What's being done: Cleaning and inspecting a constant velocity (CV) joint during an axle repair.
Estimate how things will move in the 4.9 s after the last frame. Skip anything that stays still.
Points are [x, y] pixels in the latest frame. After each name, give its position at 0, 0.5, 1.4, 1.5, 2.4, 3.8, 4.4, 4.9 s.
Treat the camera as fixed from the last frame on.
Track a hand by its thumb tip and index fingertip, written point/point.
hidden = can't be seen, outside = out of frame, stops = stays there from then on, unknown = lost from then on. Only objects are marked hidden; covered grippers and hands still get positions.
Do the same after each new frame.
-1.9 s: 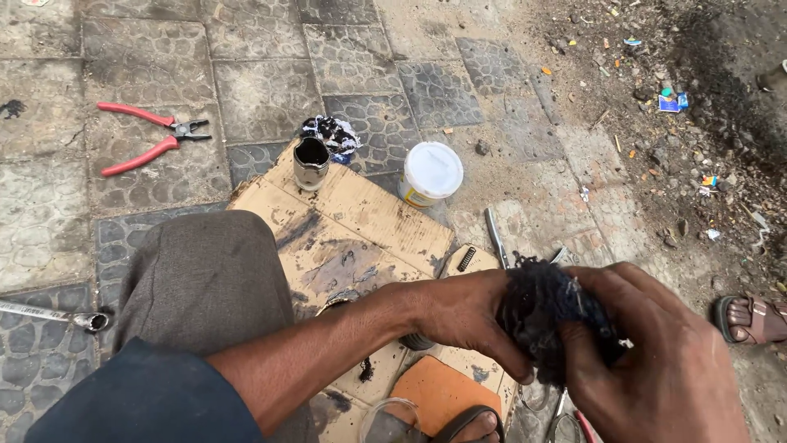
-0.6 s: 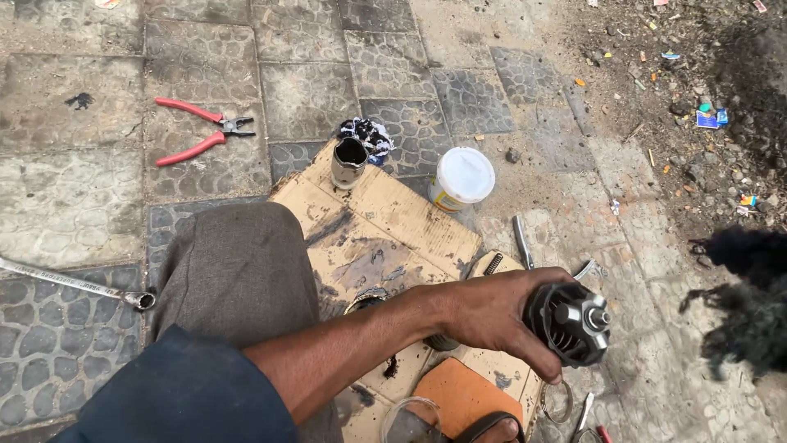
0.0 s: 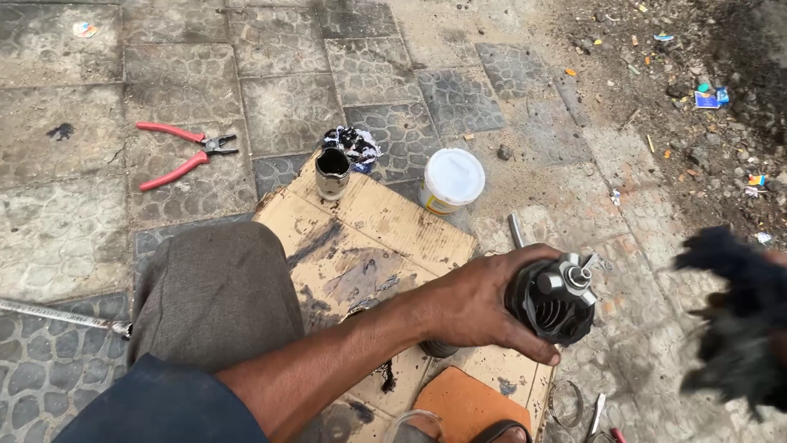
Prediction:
CV axle shaft with black rubber boots: [539, 302] [539, 294] [521, 302] [527, 309] [547, 292] [500, 267] [468, 234] [545, 375]
dark greasy rag: [740, 317] [589, 309] [648, 355] [661, 350] [602, 333] [686, 395] [456, 441] [500, 424]
left hand: [547, 361]/[562, 269] [541, 351]/[554, 271] [526, 369]/[549, 259] [531, 377]/[551, 265] [551, 350]/[551, 260] [522, 297]/[510, 258] [446, 200]/[449, 205] [493, 330]/[463, 345]
right hand: [646, 321]/[641, 273] [586, 357]/[567, 298] [694, 402]/[671, 329] [697, 399]/[692, 339] [593, 350]/[589, 329] [703, 376]/[670, 351] [445, 380]/[470, 345] [504, 362]/[511, 356]

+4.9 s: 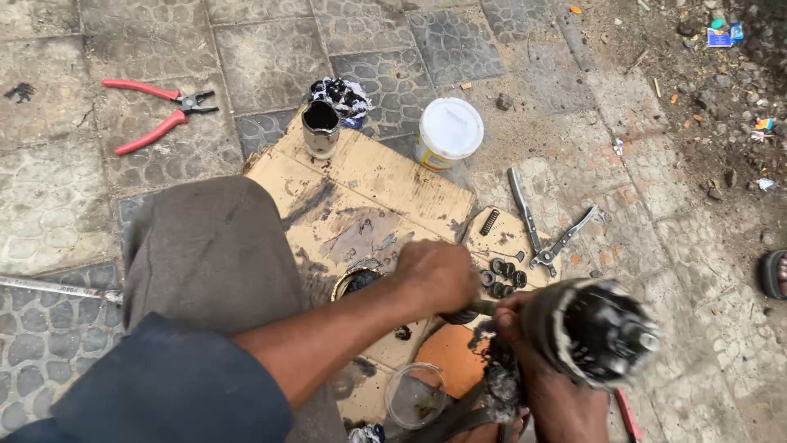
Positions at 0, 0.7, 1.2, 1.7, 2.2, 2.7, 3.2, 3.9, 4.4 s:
CV axle shaft with black rubber boots: [547, 325] [531, 269] [547, 269] [546, 280] [559, 284] [582, 281] [551, 233] [548, 207] [542, 209]
dark greasy rag: [502, 373] [520, 381] [434, 372] stops
left hand: [494, 283]/[464, 298] [542, 343]/[583, 226] [552, 341]/[576, 224] [560, 345]/[585, 253] [558, 338]/[591, 249] [591, 340]/[617, 245] [558, 286]/[582, 188] [553, 268]/[552, 157] [552, 268]/[567, 167]
right hand: [506, 313]/[513, 307] [525, 322]/[540, 296] [567, 314]/[587, 287] [624, 312]/[611, 287] [576, 373]/[574, 310] [633, 373]/[604, 319] [696, 355]/[599, 300] [365, 345]/[363, 320] [336, 331]/[362, 282]

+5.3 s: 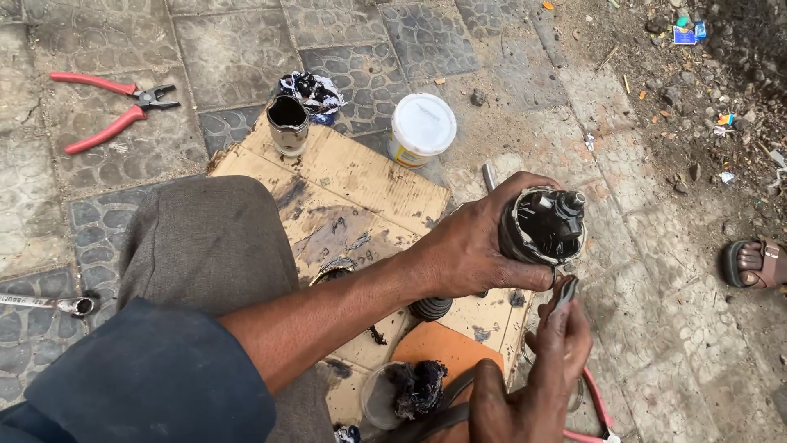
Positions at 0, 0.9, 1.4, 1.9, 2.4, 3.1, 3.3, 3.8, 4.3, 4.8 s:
CV axle shaft with black rubber boots: [531, 229] [518, 204] [541, 224] [531, 211] [539, 232] [553, 282] [545, 281] [564, 283] [558, 271] [571, 239]
left hand: [553, 289]/[561, 194] [542, 255]/[538, 167] [559, 279]/[560, 178] [558, 269]/[555, 169] [557, 248]/[560, 172] [546, 345]/[584, 260] [543, 335]/[578, 236] [553, 344]/[585, 239] [554, 327]/[590, 231] [564, 293]/[603, 199]
right hand: [498, 365]/[558, 294] [504, 366]/[520, 310] [326, 312]/[332, 280] [351, 301]/[361, 294] [493, 333]/[490, 322] [641, 317]/[600, 284] [614, 325]/[577, 280] [615, 362]/[575, 315] [671, 356]/[597, 324] [338, 339]/[343, 310]

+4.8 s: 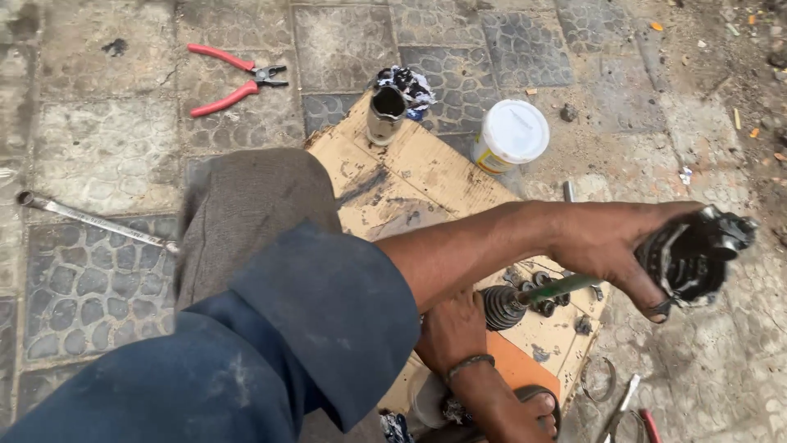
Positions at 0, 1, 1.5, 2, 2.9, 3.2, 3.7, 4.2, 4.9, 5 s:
CV axle shaft with black rubber boots: [664, 261] [672, 262] [658, 258] [661, 273] [656, 307] [666, 313] [663, 302] [639, 233] [651, 240] [646, 239]
left hand: [648, 315]/[709, 224] [659, 317]/[714, 219] [648, 319]/[708, 237] [663, 320]/[712, 242] [623, 355]/[700, 287] [637, 361]/[705, 282] [639, 356]/[708, 277] [621, 283]/[687, 191] [626, 292]/[697, 198] [627, 291]/[696, 197]
right hand: [397, 318]/[404, 293] [391, 325]/[409, 279] [402, 313]/[412, 291] [613, 393]/[610, 350] [721, 384]/[680, 329] [631, 412]/[649, 344] [752, 415]/[712, 412] [455, 330]/[452, 314] [413, 313]/[438, 294] [410, 317]/[441, 296]

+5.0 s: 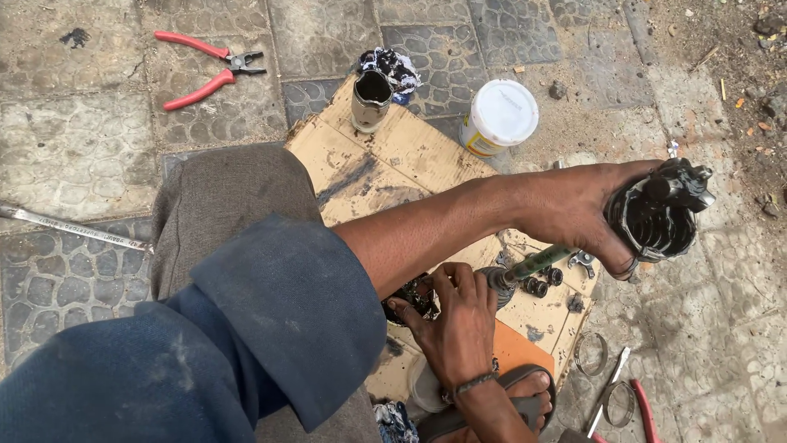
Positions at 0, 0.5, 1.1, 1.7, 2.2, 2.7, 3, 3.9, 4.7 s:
CV axle shaft with black rubber boots: [632, 221] [649, 219] [622, 313] [641, 293] [624, 236] [629, 210] [636, 214] [638, 253] [645, 284]
left hand: [613, 276]/[682, 177] [623, 287]/[686, 185] [606, 369]/[665, 291] [640, 346]/[668, 259] [619, 291]/[639, 174] [634, 265]/[636, 154] [639, 272]/[645, 159] [636, 316]/[677, 190] [628, 346]/[686, 265]
right hand: [396, 309]/[427, 286] [473, 335]/[480, 316] [651, 404]/[646, 348] [592, 376]/[586, 313] [693, 411]/[652, 315] [382, 316]/[383, 272] [398, 293]/[402, 271] [491, 337]/[487, 317] [696, 376]/[661, 315]

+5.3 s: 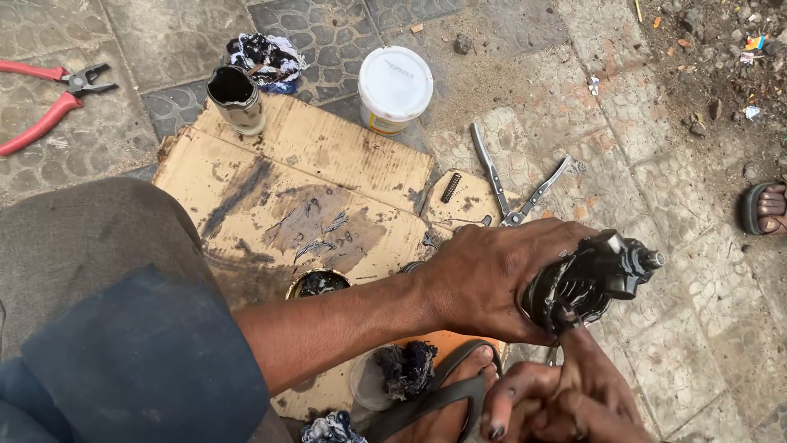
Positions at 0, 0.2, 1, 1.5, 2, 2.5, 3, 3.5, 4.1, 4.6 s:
CV axle shaft with black rubber boots: [566, 288] [554, 272] [517, 219] [527, 228] [532, 237] [517, 239] [544, 260] [548, 251] [524, 265] [523, 282]
dark greasy rag: [407, 369] [407, 369] [407, 369] [407, 369] [407, 369] [407, 369] [423, 372] [562, 318] [558, 338] [578, 284]
left hand: [564, 345]/[589, 238] [551, 344]/[574, 221] [528, 295]/[540, 157] [536, 300]/[538, 159] [537, 310]/[551, 173] [528, 314]/[544, 193] [544, 336]/[571, 205] [557, 321]/[575, 205] [526, 338]/[561, 204] [514, 346]/[564, 222]
right hand: [557, 379]/[522, 314] [633, 427]/[612, 424] [319, 352]/[313, 309] [328, 337]/[337, 317] [319, 343]/[335, 310] [350, 363]/[381, 332] [438, 366]/[451, 356] [588, 341]/[589, 322] [583, 332]/[589, 310] [559, 325]/[571, 265]

